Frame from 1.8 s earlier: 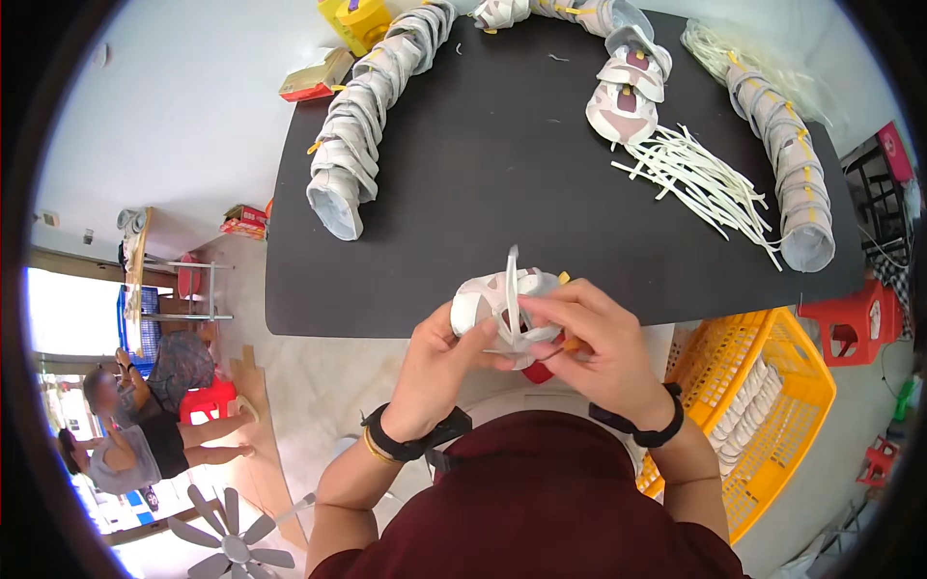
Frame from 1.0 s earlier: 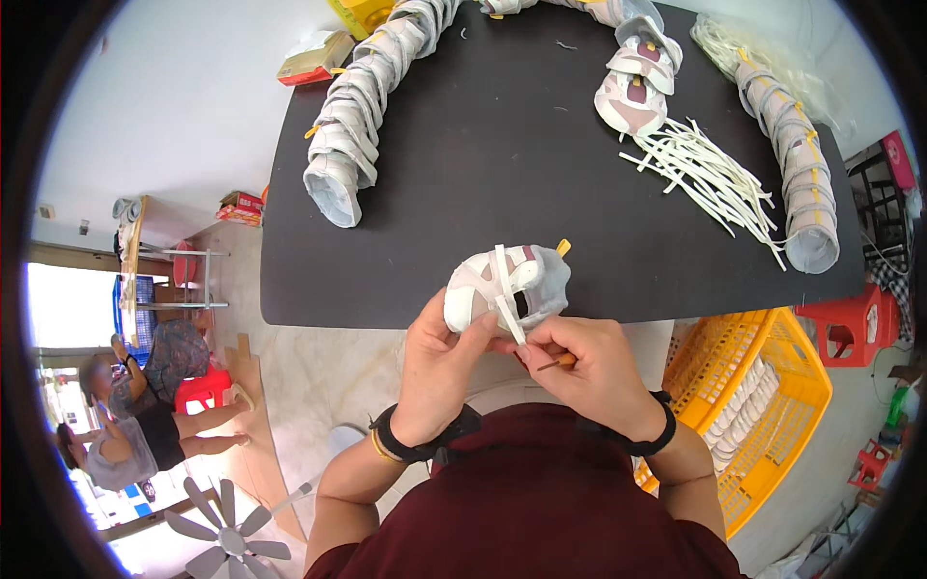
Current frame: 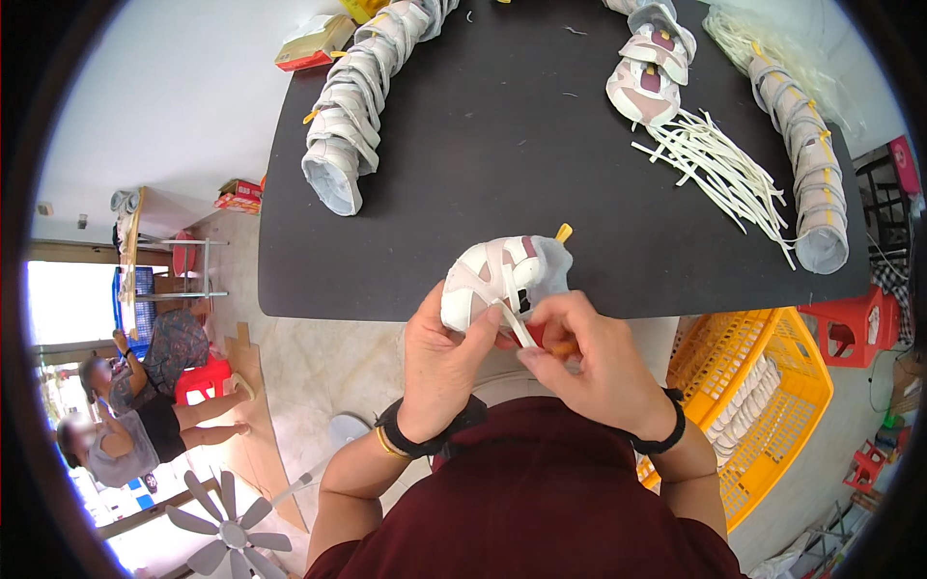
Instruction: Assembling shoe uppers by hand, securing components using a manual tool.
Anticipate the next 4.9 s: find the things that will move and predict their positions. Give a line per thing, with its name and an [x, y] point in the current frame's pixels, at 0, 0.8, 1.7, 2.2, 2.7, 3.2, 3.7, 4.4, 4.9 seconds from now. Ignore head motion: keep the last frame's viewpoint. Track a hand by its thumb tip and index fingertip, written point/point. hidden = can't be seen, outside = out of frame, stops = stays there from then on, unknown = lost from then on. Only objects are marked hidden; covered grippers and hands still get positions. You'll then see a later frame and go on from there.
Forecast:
white and pink shoe upper: [503, 281] [499, 278] [492, 259] [485, 242] [477, 242] [479, 250] [481, 243] [494, 254] [497, 240]
wooden-handled awl: [562, 349] [528, 319] [504, 294] [502, 273] hidden hidden hidden hidden [508, 272]
white shoelace: [514, 321] [519, 333] [514, 314] [510, 291] [491, 280] [487, 264] [503, 291] [503, 254] [505, 294]
left hand: [494, 307]/[494, 281] [497, 312]/[493, 287] [482, 296]/[480, 286] [480, 270]/[482, 265] [475, 279]/[473, 273] [471, 279]/[475, 274] [481, 266]/[474, 269] [486, 282]/[487, 274] [481, 269]/[480, 257]
right hand: [529, 358]/[542, 343] [542, 332]/[539, 320] [520, 299]/[518, 316] [511, 274]/[521, 288] [508, 280]/[524, 294] [501, 295]/[516, 298] [520, 296]/[530, 296] [514, 305]/[527, 307] [517, 287]/[522, 300]

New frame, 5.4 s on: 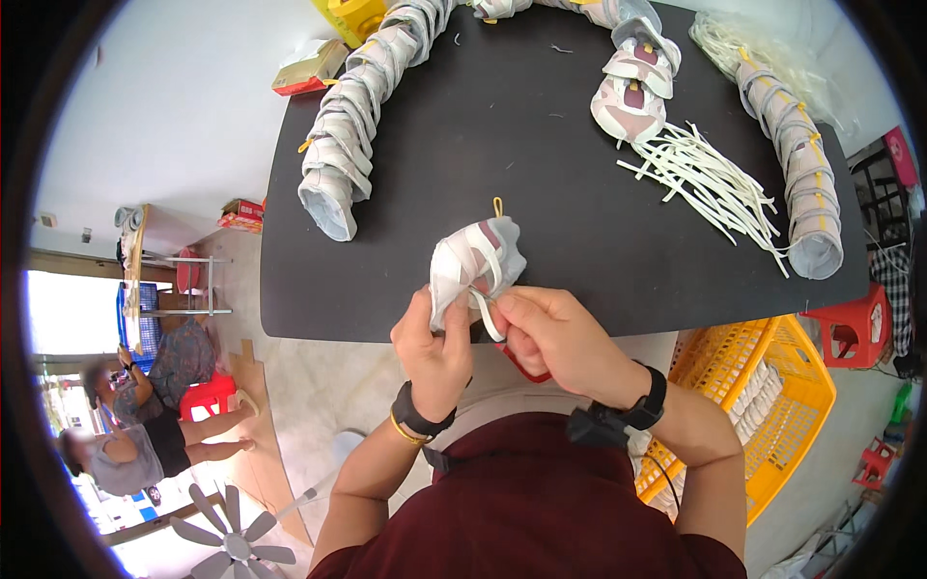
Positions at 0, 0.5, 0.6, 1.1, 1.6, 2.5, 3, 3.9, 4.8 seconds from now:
white and pink shoe upper: [475, 263] [486, 270] [480, 262] [495, 305] [518, 314] [516, 325] [513, 324] [499, 304] [497, 302]
wooden-handled awl: [490, 300] [516, 284] [522, 281] [552, 262] [552, 278] [537, 263] [534, 261] [554, 323] [556, 355]
white shoelace: [487, 313] [499, 264] [494, 257] [522, 299] [516, 307] [521, 277] [518, 273] [504, 324] [508, 348]
left hand: [460, 292]/[458, 286] [469, 299]/[466, 301] [464, 291]/[465, 288] [490, 344]/[505, 336] [486, 344]/[506, 327] [499, 332]/[499, 317] [496, 335]/[495, 314] [487, 306]/[504, 308] [478, 304]/[498, 298]
right hand: [501, 303]/[509, 332] [490, 320]/[502, 316] [492, 314]/[506, 313] [538, 287]/[528, 267] [515, 307]/[524, 306] [514, 278]/[520, 294] [510, 276]/[511, 290] [517, 328]/[524, 313] [530, 353]/[527, 342]

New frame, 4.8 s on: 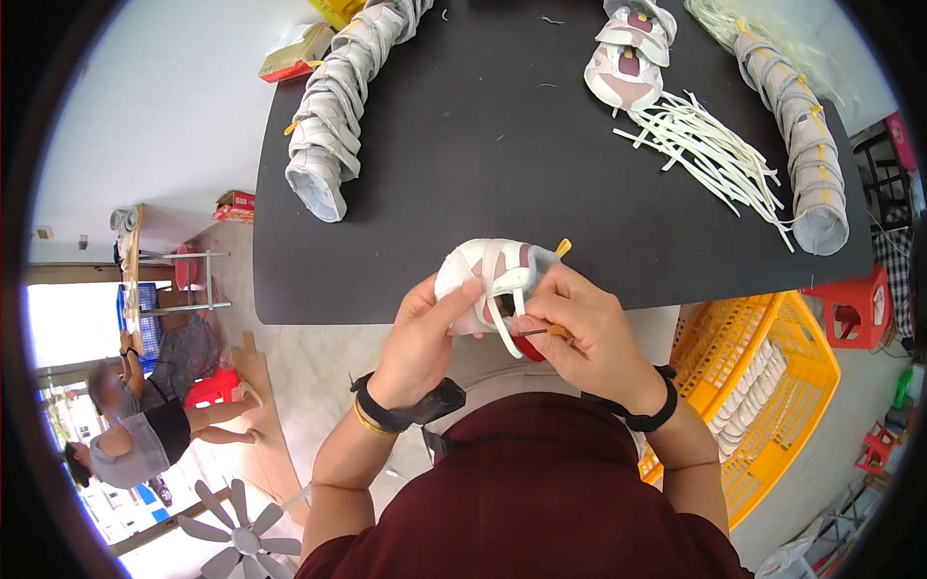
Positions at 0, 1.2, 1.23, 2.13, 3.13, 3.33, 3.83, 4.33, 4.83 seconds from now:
wooden-handled awl: [553, 331] [526, 313] [527, 314] hidden [573, 299] [559, 309] [548, 312] [529, 310] [522, 305]
white shoelace: [503, 326] [511, 325] [512, 325] hidden [521, 311] stops
left hand: [470, 281]/[491, 274] [501, 308]/[496, 287] [501, 309]/[495, 287] [497, 317]/[503, 294] [493, 303]/[493, 277] stops
right hand: [526, 330]/[523, 319] [542, 327]/[546, 332] [543, 326]/[546, 332] [511, 319]/[528, 329] [544, 300]/[547, 299] [527, 316]/[532, 313] [520, 316]/[530, 318] [543, 317]/[541, 307] [539, 320]/[536, 311]

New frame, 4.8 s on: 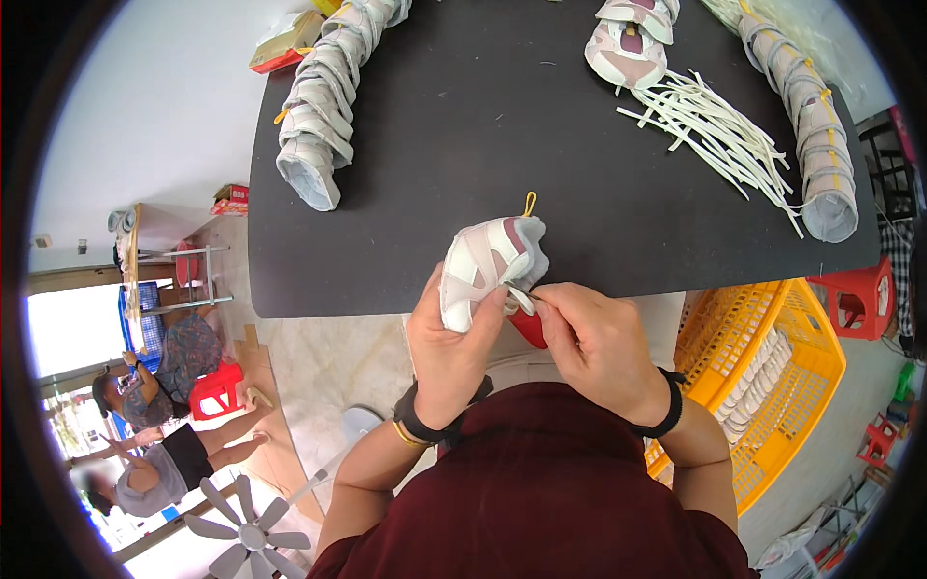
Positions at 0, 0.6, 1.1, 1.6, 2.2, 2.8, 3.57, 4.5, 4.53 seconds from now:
white and pink shoe upper: [491, 263] [486, 255] [478, 249] [492, 274] [501, 265] [502, 270] [498, 268] [494, 260] [492, 258]
wooden-handled awl: [524, 292] [511, 296] [534, 284] [555, 273] [565, 309] [560, 295] [534, 305] [529, 292] [529, 292]
white shoelace: [520, 301] [512, 290] [503, 283] [521, 313] [514, 309] [521, 300] [527, 311] [521, 299] [519, 297]
left hand: [497, 293]/[489, 267] [484, 293]/[479, 270] [469, 273]/[463, 256] [499, 290]/[499, 252] [499, 297]/[496, 264] [507, 301]/[502, 263] [502, 293]/[494, 263] stops
right hand: [542, 308]/[539, 299] [525, 303]/[522, 331] [524, 312]/[536, 305] [539, 280]/[532, 281] [530, 316]/[535, 302] [529, 301]/[544, 298] [557, 321]/[554, 307] [542, 313]/[546, 311] [540, 311]/[545, 311]

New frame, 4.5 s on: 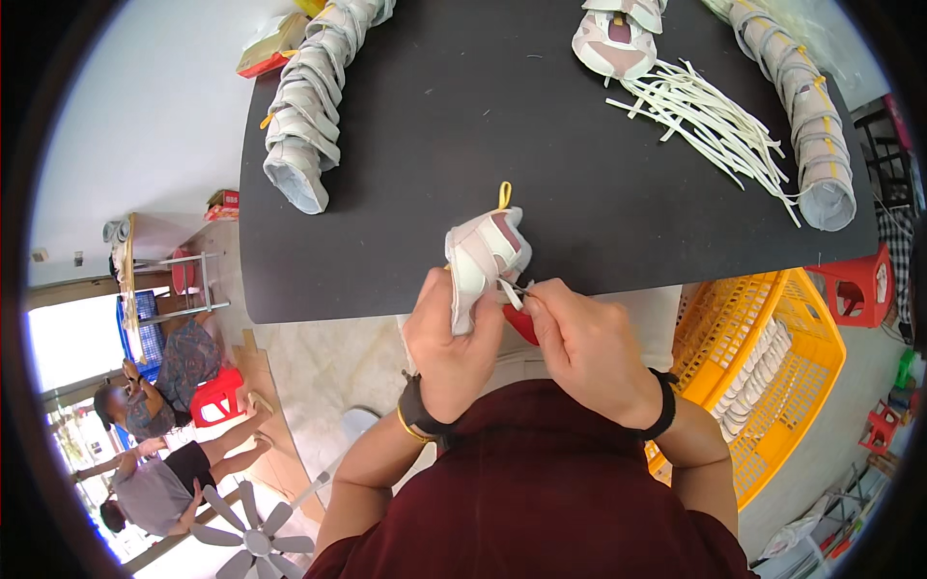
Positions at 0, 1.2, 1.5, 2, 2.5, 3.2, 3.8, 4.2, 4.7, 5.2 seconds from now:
white and pink shoe upper: [482, 256] [469, 237] [458, 244] [456, 237] [495, 262] [488, 281] [511, 228] [497, 232] [469, 239] [478, 250]
wooden-handled awl: [521, 289] hidden hidden hidden [553, 253] [541, 260] [552, 272] [527, 287] [541, 260] [525, 285]
white shoelace: [511, 295] hidden hidden hidden [520, 295] [517, 312] [521, 255] [504, 259] [477, 248] [493, 267]
left hand: [488, 291]/[481, 264] [462, 269]/[464, 256] [454, 265]/[455, 256] [458, 262]/[459, 247] [493, 268]/[499, 235] [496, 293]/[495, 257] [481, 289]/[485, 266] [483, 274]/[490, 268] [436, 251]/[460, 240] [465, 275]/[485, 260]
right hand: [533, 309]/[538, 309] [503, 291]/[515, 283] [496, 276]/[511, 285] [486, 277]/[512, 274] [536, 265]/[528, 250] [531, 267]/[528, 250] [529, 280]/[534, 273] [502, 294]/[493, 264] [535, 261]/[518, 246] [519, 270]/[506, 257]

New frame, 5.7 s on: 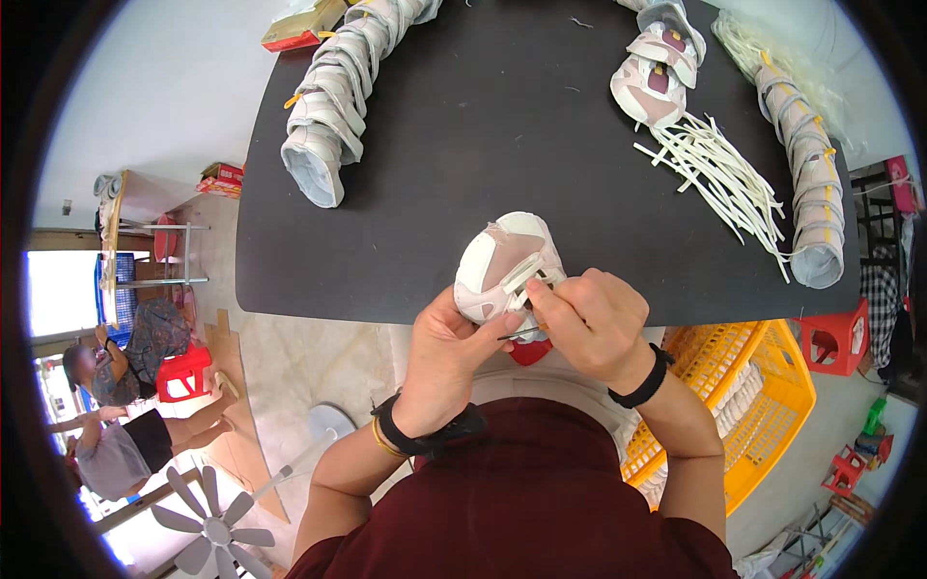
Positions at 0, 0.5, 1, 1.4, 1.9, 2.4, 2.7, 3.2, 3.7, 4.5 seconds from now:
white and pink shoe upper: [505, 268] [503, 268] [497, 271] [495, 263] [499, 263] [497, 256] [488, 261] [494, 261] [487, 246] [466, 244]
wooden-handled awl: [524, 331] [566, 311] [532, 318] [526, 312] [513, 320] [499, 327] [490, 332] [496, 309] [498, 300] [502, 282]
white shoelace: [521, 281] [520, 281] [521, 284] [523, 285] hidden hidden hidden hidden hidden [483, 245]
left hand: [516, 317]/[514, 285] [506, 314]/[501, 278] [505, 322]/[494, 282] [501, 318]/[495, 289] [489, 301]/[492, 294] [483, 304]/[494, 295] [469, 303]/[480, 297] [472, 296]/[482, 288] [473, 294]/[480, 278] [462, 275]/[470, 262]
right hand: [549, 299]/[533, 283] [559, 308]/[555, 288] [554, 333]/[547, 319] [547, 328]/[544, 328] [526, 317]/[530, 340] [529, 318]/[529, 311] [511, 310]/[514, 344] [503, 301]/[505, 311] [496, 302]/[499, 298] [514, 298]/[524, 305]

